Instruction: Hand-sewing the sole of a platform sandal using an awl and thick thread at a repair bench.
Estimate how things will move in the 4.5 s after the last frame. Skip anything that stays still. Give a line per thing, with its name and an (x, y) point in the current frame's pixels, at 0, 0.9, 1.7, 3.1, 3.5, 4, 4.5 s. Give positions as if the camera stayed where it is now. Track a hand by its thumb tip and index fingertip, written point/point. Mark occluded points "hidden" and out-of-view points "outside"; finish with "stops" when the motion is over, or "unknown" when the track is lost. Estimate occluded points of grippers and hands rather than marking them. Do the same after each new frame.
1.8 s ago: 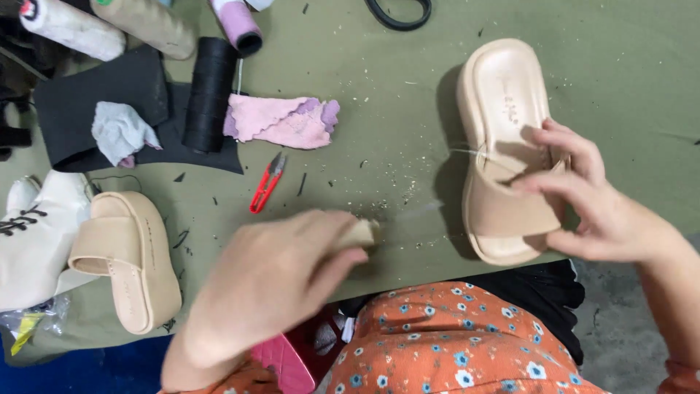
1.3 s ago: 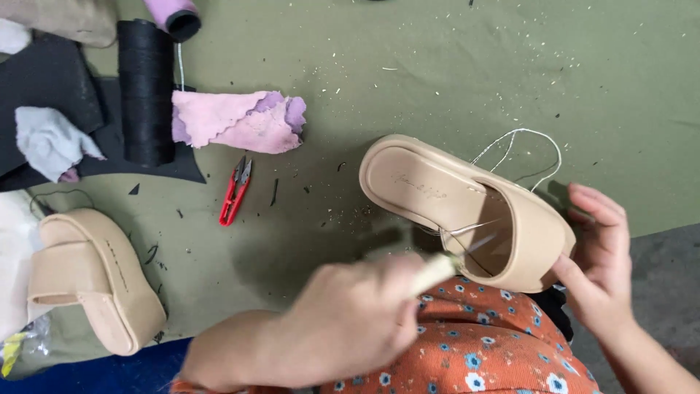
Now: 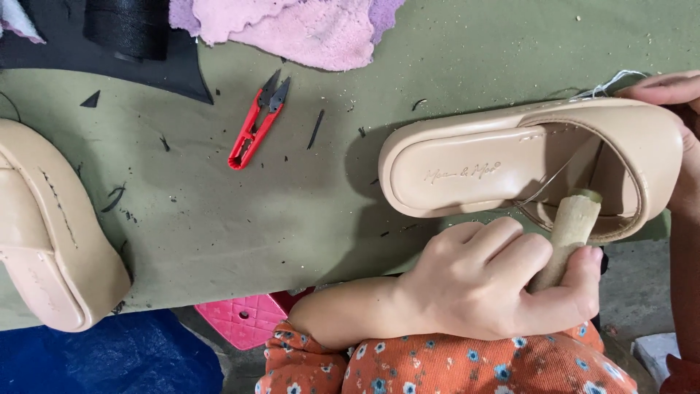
beige platform sandal with white thread: (533, 164) (528, 164) (527, 162) (519, 176) (533, 158) (504, 159) (514, 144)
wooden-handled awl: (573, 224) (584, 229) (570, 214) (560, 240) (510, 238) (508, 238) (495, 226)
left hand: (573, 252)/(580, 264) (590, 256)/(581, 281) (570, 231)/(558, 239) (542, 277)/(523, 279) (514, 268)/(486, 257) (512, 264)/(487, 251) (499, 246)/(473, 234)
right hand: (659, 116)/(639, 97) (649, 114)/(633, 99) (654, 112)/(637, 95) (609, 230)/(646, 183) (596, 221)/(645, 171) (578, 223)/(603, 172) (581, 221)/(625, 163)

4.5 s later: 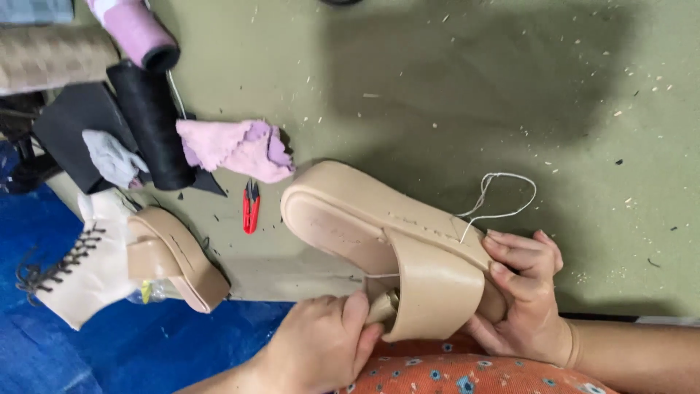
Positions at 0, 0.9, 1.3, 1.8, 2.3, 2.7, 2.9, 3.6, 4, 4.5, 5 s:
beige platform sandal with white thread: (394, 243) (397, 242) (401, 250) (395, 235) (393, 233) (408, 238) (407, 240) (394, 233) (402, 234) (403, 245) (400, 235)
wooden-handled awl: (382, 308) (371, 321) (370, 317) (386, 313) (378, 307) (378, 320) (378, 307) (383, 302) (383, 306) (361, 344) (377, 290)
left hand: (375, 327)/(356, 315) (358, 358)/(359, 314) (368, 345)/(324, 326) (376, 330)/(354, 343) (369, 312)/(356, 330) (331, 341)/(344, 308) (369, 336)/(330, 312) (371, 305)/(360, 336) (365, 303)/(364, 347) outside/(342, 351) (362, 311)/(332, 304)
right hand: (461, 311)/(491, 269) (461, 304)/(498, 272) (448, 314)/(502, 279) (458, 300)/(494, 267) (456, 305)/(497, 270) (450, 308)/(511, 280) (450, 303)/(509, 277) (457, 297)/(497, 267) (455, 303)/(503, 275) (464, 306)/(504, 286) (448, 300)/(500, 273)

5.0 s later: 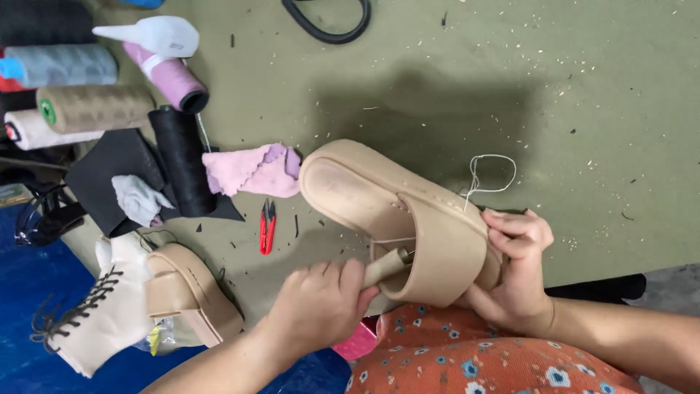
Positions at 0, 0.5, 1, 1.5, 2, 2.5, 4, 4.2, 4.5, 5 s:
beige platform sandal with white thread: (401, 219) (397, 209) (397, 208) (398, 207) (398, 204) (393, 208) hidden (439, 206) (435, 210) (430, 212)
wooden-handled awl: (386, 266) (389, 267) (390, 262) (394, 259) (381, 235) (387, 259) (361, 282) (347, 278) (331, 273) (334, 263)
left hand: (375, 286)/(347, 284) (369, 255)/(369, 302) (371, 257)/(377, 296) (361, 278)/(383, 242) (372, 251)/(390, 221) (382, 288)/(377, 246) (361, 320)/(357, 294) (330, 314)/(359, 281) (334, 299)/(330, 263) (327, 291)/(333, 265)
right hand: (453, 275)/(492, 236) (465, 260)/(488, 224) (462, 263)/(495, 226) (453, 265)/(489, 227) (457, 261)/(489, 219) (451, 267)/(486, 217) unknown

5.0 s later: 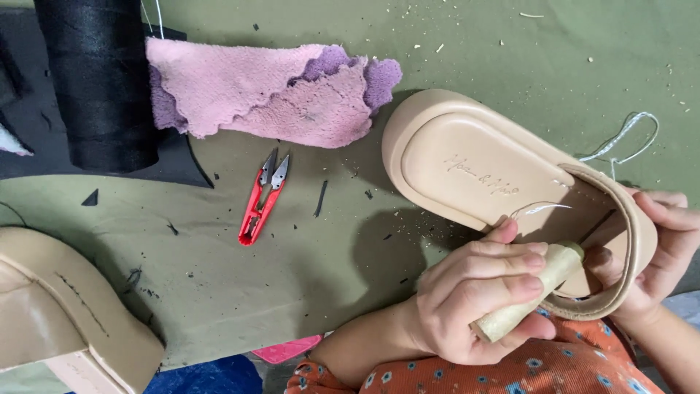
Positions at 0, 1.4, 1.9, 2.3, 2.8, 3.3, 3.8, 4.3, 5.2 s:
beige platform sandal with white thread: (521, 197) (496, 215) (496, 207) (504, 199) (501, 203) (498, 203) (498, 203) (497, 203) (502, 220)
wooden-handled awl: (545, 280) (554, 312) outside (502, 356) (516, 323) (526, 321) (522, 320) (523, 320) (601, 315)
left hand: (549, 333)/(536, 284) (540, 325)/(511, 310) outside outside/(457, 339) (520, 379)/(471, 311) (533, 382)/(482, 316) (526, 376)/(473, 314) (529, 369)/(469, 316) (584, 317)/(544, 340)
right hand: (599, 263)/(645, 205) (590, 266)/(626, 221) (584, 263)/(624, 220) (582, 259)/(628, 220) (582, 261)/(625, 220) (580, 261)/(622, 219) (580, 259)/(622, 215) (577, 258)/(619, 215) (606, 272)/(624, 214)

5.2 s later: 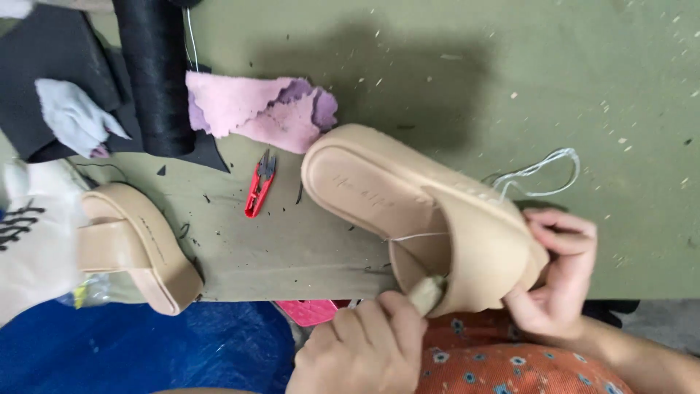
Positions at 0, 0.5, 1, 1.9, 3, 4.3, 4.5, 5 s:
beige platform sandal with white thread: (427, 219) (415, 207) (413, 199) (419, 193) (426, 195) (420, 184) stops
wooden-handled awl: (424, 297) (407, 292) (400, 287) (400, 275) (414, 280) (424, 260) (396, 263) (408, 263)
left hand: (403, 293)/(377, 305) (413, 313)/(382, 304) (410, 301)/(379, 300) (408, 289)/(386, 282) (411, 285)/(404, 316) (427, 254)/(409, 290) (397, 282)/(373, 268) (419, 274)/(395, 277)
right hand: (507, 280)/(541, 230) (496, 264)/(523, 214) (490, 257)/(521, 217) (492, 260)/(529, 216) (498, 261)/(536, 214) (504, 254)/(536, 210) stops

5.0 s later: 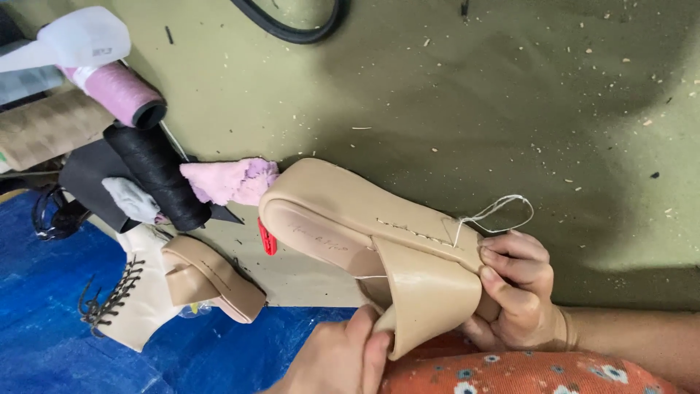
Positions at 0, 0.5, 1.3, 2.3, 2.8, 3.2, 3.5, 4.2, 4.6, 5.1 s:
beige platform sandal with white thread: (377, 252) (379, 252) (380, 263) (370, 261) (366, 264) (368, 263) (370, 265) (369, 262) stops
wooden-handled awl: (384, 322) (384, 320) (373, 351) (377, 343) (374, 341) (356, 327) (370, 343) (376, 342) (373, 344) (366, 338)
left hand: (388, 338)/(377, 332) (388, 333)/(377, 321) (388, 364)/(404, 333) (362, 363)/(377, 303) (350, 363)/(371, 306) (348, 360)/(371, 300) (362, 359)/(383, 310) (378, 356)/(374, 303) (379, 351)/(385, 290) (375, 346)/(391, 284)
right hand: (466, 312)/(487, 276) (464, 318)/(486, 275) (455, 307)/(475, 276) (453, 299)/(468, 273) (454, 294)/(467, 271) (455, 290)/(469, 267) (461, 290)/(470, 266) (449, 292)/(457, 259) (452, 302)/(457, 264) (451, 299)/(458, 263)

